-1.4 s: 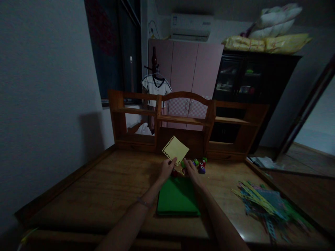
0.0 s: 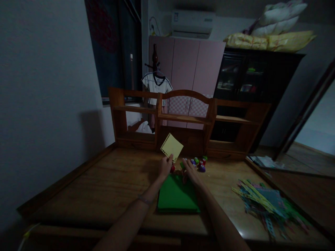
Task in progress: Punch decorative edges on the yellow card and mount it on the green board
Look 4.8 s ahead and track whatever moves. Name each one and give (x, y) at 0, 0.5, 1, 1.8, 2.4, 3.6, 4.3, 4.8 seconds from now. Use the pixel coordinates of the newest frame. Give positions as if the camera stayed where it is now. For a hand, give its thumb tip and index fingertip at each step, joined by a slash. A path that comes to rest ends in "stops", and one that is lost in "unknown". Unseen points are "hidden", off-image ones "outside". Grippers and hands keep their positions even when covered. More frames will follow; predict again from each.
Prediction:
yellow card: (172, 147) (177, 149) (178, 149) (180, 149) (174, 148) stops
green craft punch: (183, 165) (184, 162) (184, 162) (183, 163) (199, 158) (199, 160) hidden hidden
left hand: (174, 155)/(173, 163) (178, 157)/(178, 158) (179, 158)/(179, 159) (179, 158)/(179, 161) stops
right hand: (184, 161)/(183, 165) (187, 158)/(185, 162) (185, 159)/(185, 164) (185, 159)/(184, 165) (201, 156)/(200, 157) (196, 158)/(198, 154) (190, 167)/(186, 156) (188, 165)/(186, 160)

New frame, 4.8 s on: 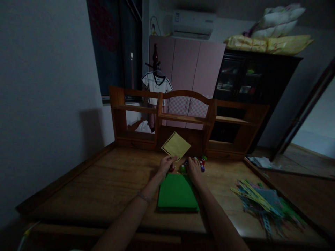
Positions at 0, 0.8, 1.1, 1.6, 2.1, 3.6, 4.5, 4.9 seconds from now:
left hand: (177, 156)/(176, 161) (176, 157)/(175, 164) (177, 157)/(175, 161) (179, 159)/(176, 163) (179, 158)/(177, 160) (179, 158)/(178, 160) (181, 161)/(181, 161) (182, 162)/(181, 161)
right hand: (188, 165)/(186, 160) (195, 156)/(193, 156) (190, 159)/(191, 154) (189, 159)/(190, 156) (186, 160)/(184, 162) stops

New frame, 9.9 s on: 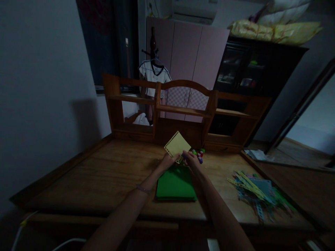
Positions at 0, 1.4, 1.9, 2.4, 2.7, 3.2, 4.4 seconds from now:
purple craft punch: (184, 155) (200, 151) (197, 151) (199, 151) (195, 149) (196, 157) (195, 158)
right hand: (184, 152)/(184, 157) (205, 146)/(196, 149) (201, 147)/(197, 149) (194, 149)/(197, 148) (192, 150)/(194, 146) (194, 156)/(199, 155) (193, 157)/(197, 158)

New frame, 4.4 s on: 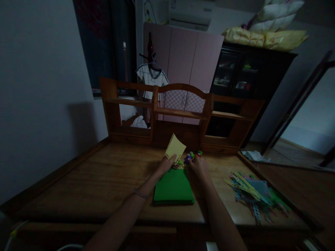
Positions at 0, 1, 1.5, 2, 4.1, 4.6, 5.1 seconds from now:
yellow card: (175, 149) (157, 144) (160, 145) (164, 144) hidden (152, 145) (153, 146)
green craft punch: (179, 163) (169, 152) hidden hidden (167, 156) stops
red craft punch: hidden (167, 162) (167, 162) (168, 162) hidden (162, 157) (162, 157)
left hand: (177, 155)/(178, 156) (164, 147)/(167, 150) (166, 149)/(167, 150) (166, 149)/(169, 156) unknown

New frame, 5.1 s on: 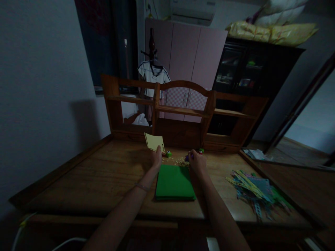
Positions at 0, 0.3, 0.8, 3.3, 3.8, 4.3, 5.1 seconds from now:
right hand: (190, 153)/(191, 155) (190, 153)/(191, 155) (190, 153)/(191, 155) (190, 153)/(192, 155) (207, 149)/(206, 148) (208, 152)/(211, 146) (195, 156)/(197, 153)

